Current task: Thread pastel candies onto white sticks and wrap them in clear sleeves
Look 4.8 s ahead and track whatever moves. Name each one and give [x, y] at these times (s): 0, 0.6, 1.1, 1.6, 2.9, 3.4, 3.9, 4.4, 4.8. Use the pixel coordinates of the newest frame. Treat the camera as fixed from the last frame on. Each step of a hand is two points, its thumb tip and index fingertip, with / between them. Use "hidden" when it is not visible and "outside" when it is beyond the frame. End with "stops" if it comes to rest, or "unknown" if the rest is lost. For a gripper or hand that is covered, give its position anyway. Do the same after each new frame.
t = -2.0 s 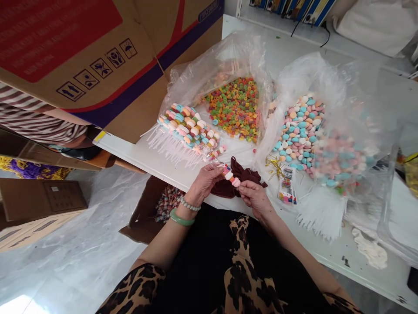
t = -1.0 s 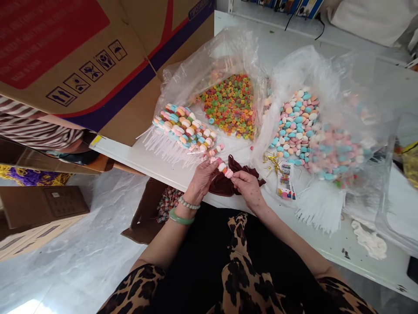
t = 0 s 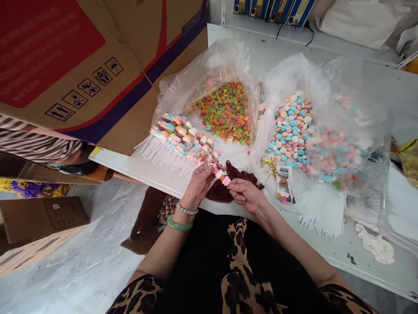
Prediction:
pastel candy skewer: [220, 174] [221, 175] [220, 174] [219, 175] [221, 170] [219, 168] [221, 165] [211, 159] [211, 159]
left hand: [214, 166]/[217, 164] [213, 165]/[215, 169] [213, 166]/[215, 170] [218, 169]/[224, 170] [216, 160]/[216, 159] [218, 161]/[218, 160] [226, 168]/[225, 167] [225, 170]/[224, 167] [221, 171]/[222, 177]
right hand: [230, 186]/[231, 187] [231, 183]/[231, 185] [232, 184]/[228, 186] [224, 187]/[228, 189] [229, 180]/[230, 182] [231, 180]/[232, 184] [230, 177]/[230, 181] [231, 179]/[230, 183] [229, 181]/[230, 187]

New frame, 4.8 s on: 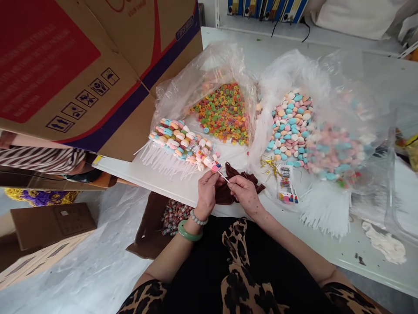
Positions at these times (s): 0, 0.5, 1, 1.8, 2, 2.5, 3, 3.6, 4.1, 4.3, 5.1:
pastel candy skewer: [208, 162] [217, 162] [210, 167] [219, 172] [227, 171] [253, 171] [229, 162] [234, 165] [238, 166] [252, 196] [216, 177]
clear printed candy sleeve: [206, 160] [217, 162] [210, 167] [218, 171] [226, 168] [254, 170] [230, 161] [235, 163] [239, 164] [254, 195] [216, 176]
gold twist tie: hidden hidden hidden hidden hidden hidden [267, 160] [231, 177] [233, 179] [235, 204] [215, 191]
left hand: [219, 174]/[221, 179] [225, 180]/[224, 170] [226, 170]/[230, 167] [239, 179]/[242, 178] [241, 181]/[240, 185] [243, 186]/[242, 186] [229, 172]/[224, 179] [234, 176]/[229, 183] [236, 177]/[231, 186] [240, 197]/[241, 202] [207, 187]/[221, 193]
right hand: [228, 184]/[229, 189] [234, 179]/[233, 185] [232, 177]/[231, 180] [235, 181]/[232, 189] [240, 187]/[239, 187] [253, 170]/[250, 173] [271, 158]/[266, 159] [237, 183]/[232, 185] [235, 181]/[238, 177] [234, 202]/[228, 191] [214, 191]/[216, 202]

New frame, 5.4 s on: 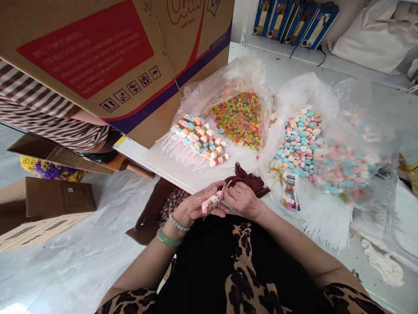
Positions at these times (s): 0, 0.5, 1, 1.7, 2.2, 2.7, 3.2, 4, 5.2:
pastel candy skewer: [212, 202] [207, 194] hidden hidden hidden hidden hidden hidden hidden
clear printed candy sleeve: [212, 203] [204, 193] hidden hidden hidden hidden hidden hidden hidden
gold twist tie: [223, 191] [214, 193] hidden hidden hidden hidden hidden hidden hidden
clear printed candy sleeve: [290, 191] [290, 191] [293, 191] [297, 192] [252, 179] [236, 170] [234, 165] [218, 180] [215, 185]
pastel candy skewer: [223, 158] [223, 158] [223, 158] [223, 158] [223, 158] [223, 158] [223, 158] [223, 158] [232, 164]
left hand: [221, 191]/[227, 187] [209, 196]/[211, 192] [185, 212]/[186, 209] [275, 205]/[276, 202] [259, 173]/[252, 175] [239, 164]/[235, 165] [237, 162]/[234, 167] [210, 170]/[210, 177] [220, 185]/[216, 187]
right hand: [223, 195]/[223, 199] [214, 195]/[216, 202] [280, 185]/[281, 183] [315, 195]/[310, 197] [255, 180]/[258, 183] [242, 175]/[246, 177] [240, 170]/[243, 180] [226, 180]/[228, 185] [238, 182]/[235, 179]

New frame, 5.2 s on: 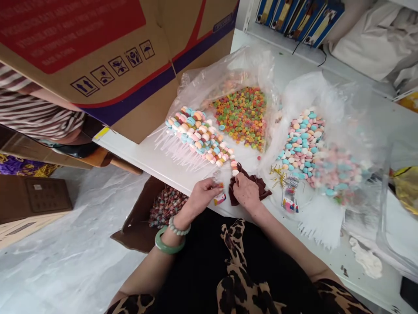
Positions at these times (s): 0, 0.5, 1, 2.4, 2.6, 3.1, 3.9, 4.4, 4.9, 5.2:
clear printed candy sleeve: [218, 188] [222, 158] [219, 157] [218, 153] [219, 155] [235, 169] [233, 170] [226, 165] stops
pastel candy skewer: [233, 164] [242, 160] [235, 151] [228, 146] [239, 151] [249, 172] [247, 176] stops
left hand: [224, 189]/[219, 191] [226, 159]/[223, 154] [225, 155]/[220, 154] [224, 154]/[220, 153] [224, 152]/[218, 155] [240, 165]/[236, 165] [237, 166]/[227, 168] [232, 162]/[226, 163] [236, 167]/[234, 163] [239, 170]/[237, 164]
right hand: [240, 183]/[236, 180] [260, 169]/[254, 168] [252, 154]/[250, 157] [242, 144]/[238, 145] [256, 152]/[254, 156] [266, 186]/[266, 188] [265, 190]/[263, 194] [263, 190]/[261, 193] stops

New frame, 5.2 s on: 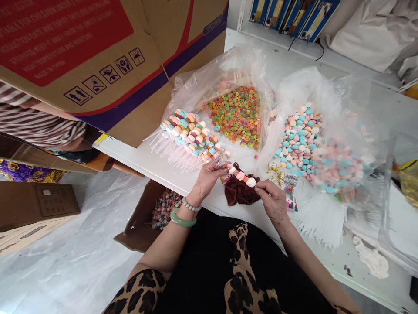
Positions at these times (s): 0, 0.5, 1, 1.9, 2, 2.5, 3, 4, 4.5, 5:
clear printed candy sleeve: [222, 167] [225, 174] [231, 170] [215, 162] [215, 161] [228, 161] [218, 160] [220, 158] [220, 161] [218, 159]
pastel candy skewer: [241, 175] [242, 177] [239, 177] [244, 177] [247, 177] [251, 173] [252, 173] [245, 176] stops
left hand: [231, 170]/[230, 164] [230, 177]/[232, 170] [236, 177]/[237, 174] [209, 158]/[210, 158] [211, 158]/[213, 158] [224, 160]/[225, 161] [218, 158]/[218, 162] [223, 157]/[221, 163] [223, 160]/[220, 163] [220, 158]/[217, 158]
right hand: [257, 188]/[255, 191] [256, 187]/[254, 191] [250, 186]/[246, 188] [256, 193]/[255, 194] [258, 192]/[256, 194] [262, 190]/[258, 193] [264, 190]/[261, 192] [259, 192]/[257, 194] [259, 190]/[258, 190] [253, 190]/[253, 190]

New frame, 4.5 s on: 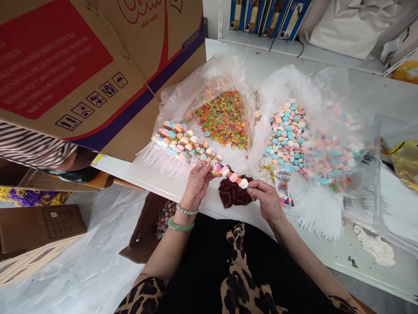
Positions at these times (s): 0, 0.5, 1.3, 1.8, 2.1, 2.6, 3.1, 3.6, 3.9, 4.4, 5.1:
pastel candy skewer: [234, 177] [231, 176] [229, 176] [231, 177] [231, 173] [229, 177] [228, 177] [228, 177] [226, 173] stops
left hand: [211, 164]/[209, 168] [210, 163]/[206, 164] [205, 161]/[205, 160] [209, 163]/[204, 165] [211, 163]/[209, 163] [210, 163]/[207, 165] [212, 163]/[211, 166] [223, 168]/[223, 168] [224, 169]/[224, 170] [220, 163]/[224, 169] [218, 160]/[223, 164]
right hand: [248, 190]/[248, 190] [243, 190]/[243, 191] [241, 189]/[240, 192] [245, 187]/[246, 188] [241, 187]/[242, 188] [241, 189]/[240, 190] [242, 187]/[240, 191] [234, 192]/[238, 194] [236, 184]/[233, 188] [234, 185]/[229, 186] [235, 181]/[232, 185]

